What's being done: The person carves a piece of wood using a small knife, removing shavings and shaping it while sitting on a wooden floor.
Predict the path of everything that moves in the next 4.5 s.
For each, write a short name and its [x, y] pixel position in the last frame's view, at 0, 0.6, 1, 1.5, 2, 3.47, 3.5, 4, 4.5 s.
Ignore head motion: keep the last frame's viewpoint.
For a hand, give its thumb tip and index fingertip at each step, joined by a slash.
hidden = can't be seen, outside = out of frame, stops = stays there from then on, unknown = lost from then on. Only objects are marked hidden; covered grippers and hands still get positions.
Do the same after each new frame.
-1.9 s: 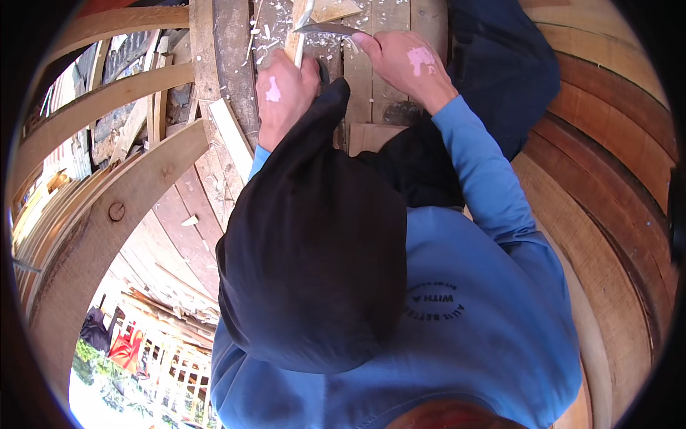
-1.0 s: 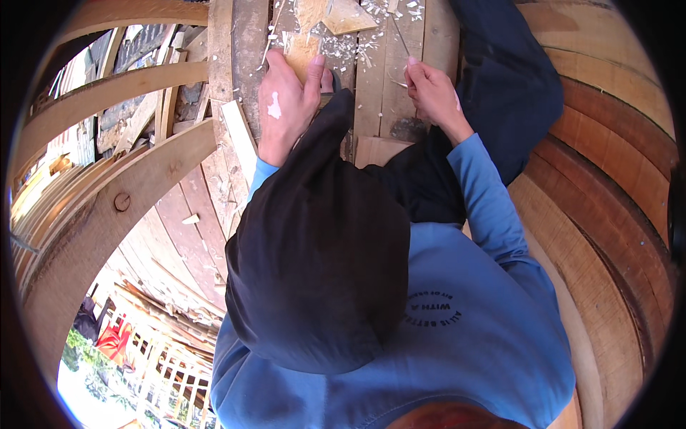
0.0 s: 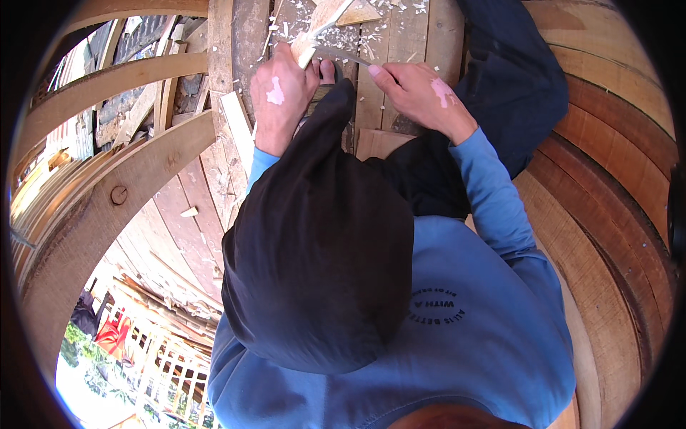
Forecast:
pale carved wooden slat: [317, 29] [327, 33] [314, 33] [303, 29] [323, 34] [316, 19] [315, 20] [321, 23] outside
small curved knife: [357, 60] [359, 57] [347, 57] [347, 40] [359, 52] [360, 48] [360, 45] [379, 63] [408, 36]
left hand: [313, 60]/[291, 61] [328, 64]/[301, 71] [317, 62]/[292, 68] [317, 62]/[295, 74] [326, 64]/[301, 69] [315, 56]/[286, 52] [314, 56]/[286, 52] [305, 54]/[282, 40] [294, 15]/[263, 19]
right hand: [371, 70]/[393, 88] [377, 66]/[400, 85] [362, 66]/[381, 88] [354, 55]/[371, 77] [370, 57]/[401, 76] [371, 49]/[392, 62] [372, 48]/[393, 62] [390, 75]/[423, 84] [410, 50]/[422, 49]

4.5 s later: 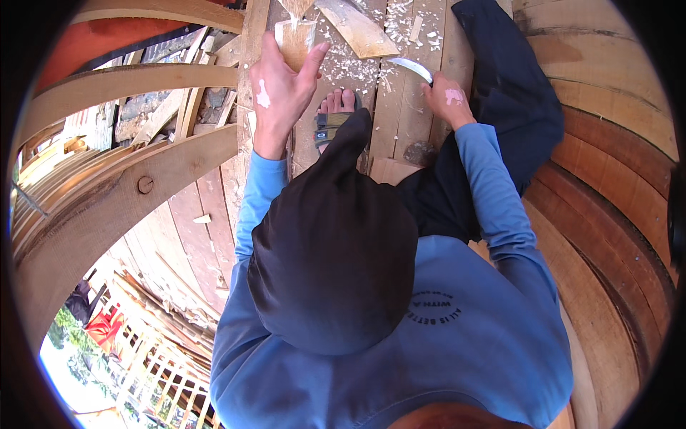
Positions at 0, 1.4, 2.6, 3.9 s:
pale carved wooden slat: [296, 21] [345, 20] [373, 16] [371, 7]
small curved knife: [421, 72] [423, 89] stops
left hand: [324, 47]/[296, 47] [362, 56]/[356, 45] [369, 64]/[363, 53] [363, 57]/[362, 53]
right hand: [423, 86]/[434, 84] [368, 15]/[371, 12] [359, 18]/[354, 14] [355, 22]/[358, 10]

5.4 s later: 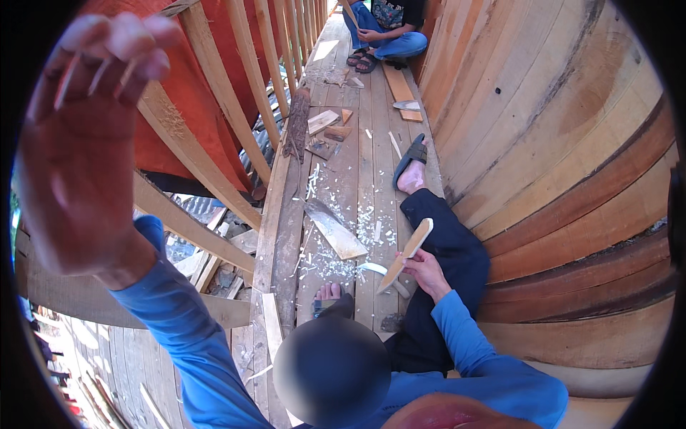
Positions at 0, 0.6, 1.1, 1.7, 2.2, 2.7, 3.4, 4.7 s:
pale carved wooden slat: [406, 255] [399, 261] [407, 263] [404, 258] [387, 235] [360, 246] [295, 232] [282, 232]
left hand: [68, 150]/[134, 64] [107, 45]/outside [75, 58]/outside [140, 161]/[185, 138] [359, 277]/[347, 238] [356, 273]/[346, 252] [306, 269]/[305, 276] [282, 240]/[290, 235]
right hand: [405, 262]/[402, 253] [398, 269]/[395, 258] [407, 270]/[403, 258] [398, 266]/[398, 253] [382, 241]/[385, 227] [354, 256]/[359, 239] [375, 287]/[389, 265] [380, 279]/[389, 264]

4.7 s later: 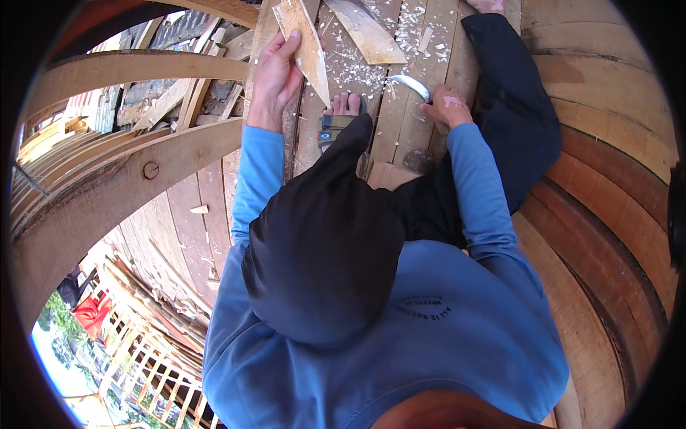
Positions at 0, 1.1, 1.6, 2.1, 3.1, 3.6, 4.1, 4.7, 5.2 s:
pale carved wooden slat: [295, 21] [334, 22] [332, 28] [332, 27] [335, 29] [327, 28] [335, 28] [333, 33] [336, 42]
small curved knife: [423, 93] [446, 73] [454, 62] [451, 62] [446, 62] [444, 63] [447, 64] [449, 64] [437, 66]
left hand: [294, 31]/[309, 25] [342, 52]/[343, 44] [337, 61]/[337, 52] [332, 60]/[336, 51] [340, 64]/[347, 39] [306, 38]/[350, 34] [311, 40]/[353, 39] [311, 41]/[353, 46] [320, 45]/[341, 61]
right hand: [423, 103]/[437, 89] [443, 83]/[443, 84] [439, 76]/[447, 74] [437, 76]/[442, 71] [432, 77]/[435, 71] [430, 79]/[433, 73] [436, 75]/[442, 67] [438, 78]/[450, 58] [429, 80]/[437, 54]

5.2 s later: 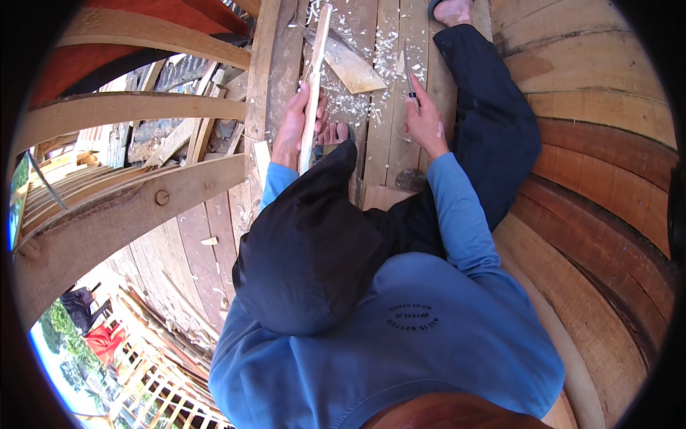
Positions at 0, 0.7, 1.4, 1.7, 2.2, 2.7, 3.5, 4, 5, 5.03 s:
pale carved wooden slat: [315, 77] [311, 79] [321, 82] [328, 83] [338, 88] [332, 88] [327, 87] [333, 89] stops
small curved knife: [412, 86] [368, 63] [333, 58] [339, 43] [360, 21] [342, 62] [337, 64] [360, 36] [349, 60] [351, 55]
left hand: [302, 82]/[322, 95] [315, 107]/[323, 102] [333, 111]/[327, 112] [336, 115]/[333, 112] [339, 127]/[336, 119] [335, 126]/[334, 118] [334, 122]/[333, 114] [335, 127]/[333, 119] stops
right hand: [407, 101]/[412, 75] [382, 80]/[364, 49] [361, 78]/[337, 59] [364, 66]/[344, 43] [380, 49]/[356, 24] [379, 73]/[349, 49] [372, 78]/[344, 52] [391, 58]/[362, 30] [389, 68]/[362, 39] [388, 68]/[361, 38]

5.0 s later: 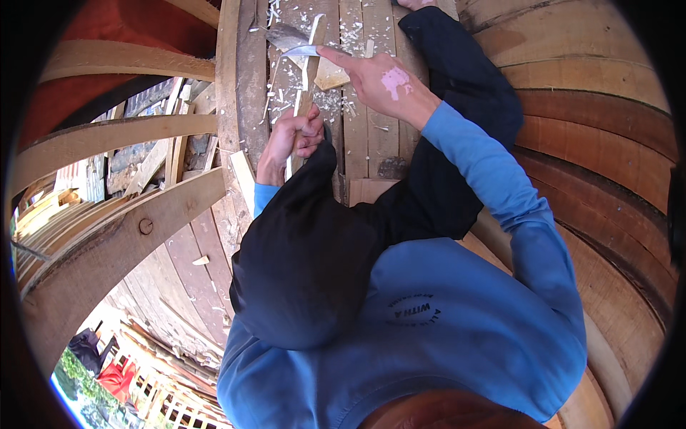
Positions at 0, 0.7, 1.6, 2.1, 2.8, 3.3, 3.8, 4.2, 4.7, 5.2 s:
pale carved wooden slat: [305, 86] [300, 90] [299, 86] [295, 87] [304, 100] [304, 95] [302, 91] [300, 91] [295, 89] [283, 88]
small curved knife: [318, 50] [320, 48] [365, 5] [316, 65] [327, 33] [332, 30] [329, 47] [322, 52] [309, 68] [292, 63]
left hand: [312, 128]/[310, 119] [309, 124]/[305, 121] [305, 120]/[305, 118] [307, 120]/[306, 124] [310, 127]/[307, 132] [310, 129]/[305, 132] [311, 129]/[307, 128] [309, 127]/[305, 128] [306, 123]/[299, 118] [296, 119]/[294, 119]
right hand: [358, 58]/[327, 32] [351, 78]/[322, 49] [389, 34]/[375, 8] [348, 90]/[320, 60] [352, 68]/[323, 39] [358, 63]/[328, 35] [362, 75]/[334, 45] [353, 84]/[322, 55] [341, 93]/[311, 67] [322, 82]/[295, 60]

